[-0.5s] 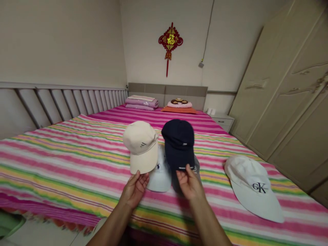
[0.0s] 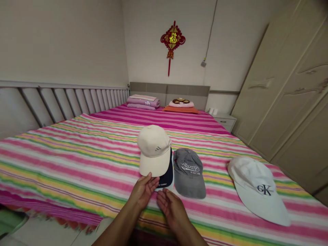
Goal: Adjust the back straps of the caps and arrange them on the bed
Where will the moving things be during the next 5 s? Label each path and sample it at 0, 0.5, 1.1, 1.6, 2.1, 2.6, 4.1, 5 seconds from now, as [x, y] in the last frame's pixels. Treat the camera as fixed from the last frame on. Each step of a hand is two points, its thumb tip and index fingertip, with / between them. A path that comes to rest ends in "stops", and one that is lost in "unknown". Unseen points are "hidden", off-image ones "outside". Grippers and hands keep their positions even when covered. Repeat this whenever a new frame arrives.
beige cap: [154, 150] [158, 161] stops
grey cap with white lettering: [189, 172] [189, 171] [166, 139] [160, 146] [178, 229] hidden hidden hidden
left hand: [152, 175]/[151, 175] [157, 179]/[157, 183] [151, 172]/[156, 178] [132, 144]/[149, 145] [163, 177]/[171, 178] [183, 199]/[187, 193] [190, 203]/[193, 209] [189, 206]/[186, 211]
right hand: [166, 188]/[167, 189] [195, 188]/[198, 190] [176, 144]/[176, 144] [174, 164]/[172, 158] [208, 194]/[191, 193] [202, 200]/[199, 194] [199, 199]/[191, 196] [200, 219]/[186, 207]

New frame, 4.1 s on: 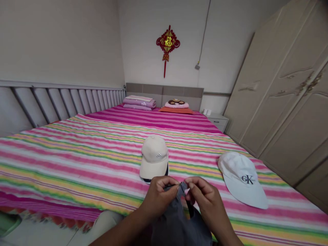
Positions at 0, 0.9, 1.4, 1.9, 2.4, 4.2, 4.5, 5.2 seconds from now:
beige cap: [154, 157] [154, 157] [154, 157] [154, 157] [154, 157] [154, 157] [152, 156] [131, 189]
grey cap with white lettering: [179, 221] [171, 223] [170, 222] [174, 221] [170, 220] [122, 165] stops
left hand: [180, 187]/[183, 192] [180, 190]/[177, 194] [178, 189]/[174, 192] [177, 189]/[176, 193] [174, 189]/[172, 194] [121, 183]/[114, 167] [120, 182]/[112, 168] [117, 172]/[124, 176]
right hand: [188, 183]/[182, 182] [189, 200]/[178, 191] [191, 201]/[175, 188] [181, 186]/[179, 189] [185, 183]/[181, 186] [165, 168]/[168, 173] [161, 161]/[165, 166] [163, 197]/[158, 195]

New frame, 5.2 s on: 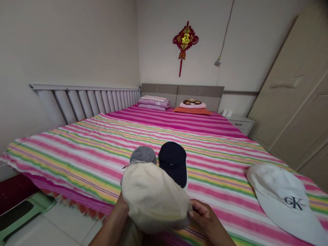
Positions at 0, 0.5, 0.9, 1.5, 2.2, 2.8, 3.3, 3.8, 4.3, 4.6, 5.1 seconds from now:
beige cap: [155, 197] [199, 245] outside outside [154, 225] [137, 162] [142, 165] [144, 170] stops
navy cap: [173, 162] [173, 162] [173, 162] [173, 162] [173, 162] [173, 162] [173, 162] [173, 164] [174, 182] [190, 218] outside
left hand: [138, 174]/[145, 180] [181, 208]/[183, 198] [199, 223]/[198, 218] [199, 221]/[189, 223] [136, 173]/[139, 173] [133, 136]/[131, 133] [145, 165]/[144, 152] [165, 172]/[162, 167] [153, 167]/[156, 165] [173, 192]/[177, 179] [200, 228]/[207, 219]
right hand: [189, 211]/[182, 207] [208, 208]/[200, 211] [211, 217]/[214, 225] [220, 207]/[225, 219] [179, 191]/[171, 184] [157, 137]/[156, 137] [187, 167]/[191, 175] [182, 161]/[186, 167] [197, 194]/[193, 187] [236, 220]/[207, 203] [233, 222]/[233, 229]

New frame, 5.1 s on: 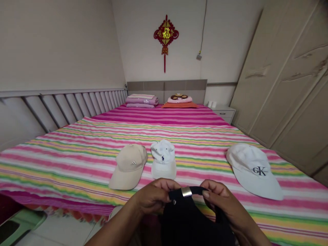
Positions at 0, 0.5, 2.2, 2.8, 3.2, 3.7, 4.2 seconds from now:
navy cap: [195, 221] [196, 226] [129, 166] stops
pale cap with small polo logo: [163, 159] [163, 159] [163, 159] [163, 159] [160, 157] [171, 185] [188, 214]
left hand: [175, 201]/[183, 194] [186, 196]/[181, 197] [121, 140]/[123, 142] [129, 169]/[127, 156] [155, 171]/[152, 166] [150, 162]/[158, 163] [169, 187]/[176, 183]
right hand: [202, 192]/[204, 197] [202, 191]/[208, 201] [144, 135]/[143, 136] [172, 160]/[176, 165] [169, 155]/[169, 157] [191, 190]/[184, 183] [202, 192]/[200, 192]

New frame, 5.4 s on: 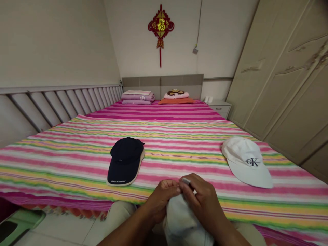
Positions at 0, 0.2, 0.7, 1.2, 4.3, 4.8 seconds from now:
pale cap with small polo logo: [184, 219] [186, 218] [176, 214] [159, 213] [121, 163] [121, 163]
white CK cap: [247, 161] [247, 161] [247, 161] [247, 161] [241, 156] [189, 169]
left hand: [182, 189]/[182, 192] [179, 187]/[180, 189] [164, 179]/[164, 182] [149, 177]/[149, 182] unknown
right hand: [182, 183]/[179, 187] [180, 185]/[179, 184] [183, 172]/[188, 177] [173, 189]/[171, 189] [243, 167]/[246, 165] [203, 192]/[196, 182]

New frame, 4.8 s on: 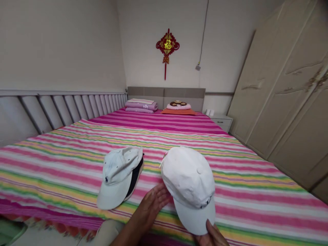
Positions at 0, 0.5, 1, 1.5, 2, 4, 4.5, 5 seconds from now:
white CK cap: [190, 186] [187, 218] [187, 245] outside [175, 241] [116, 174] [116, 170] [117, 170]
left hand: [155, 189]/[166, 185] [160, 188]/[160, 178] [175, 205]/[178, 198] [171, 201]/[166, 204] [160, 188]/[160, 194] unknown
right hand: [207, 217]/[198, 204] [204, 230]/[200, 221] [180, 202]/[185, 213] [186, 196]/[194, 204] [191, 201]/[187, 206] [141, 167]/[140, 172] unknown

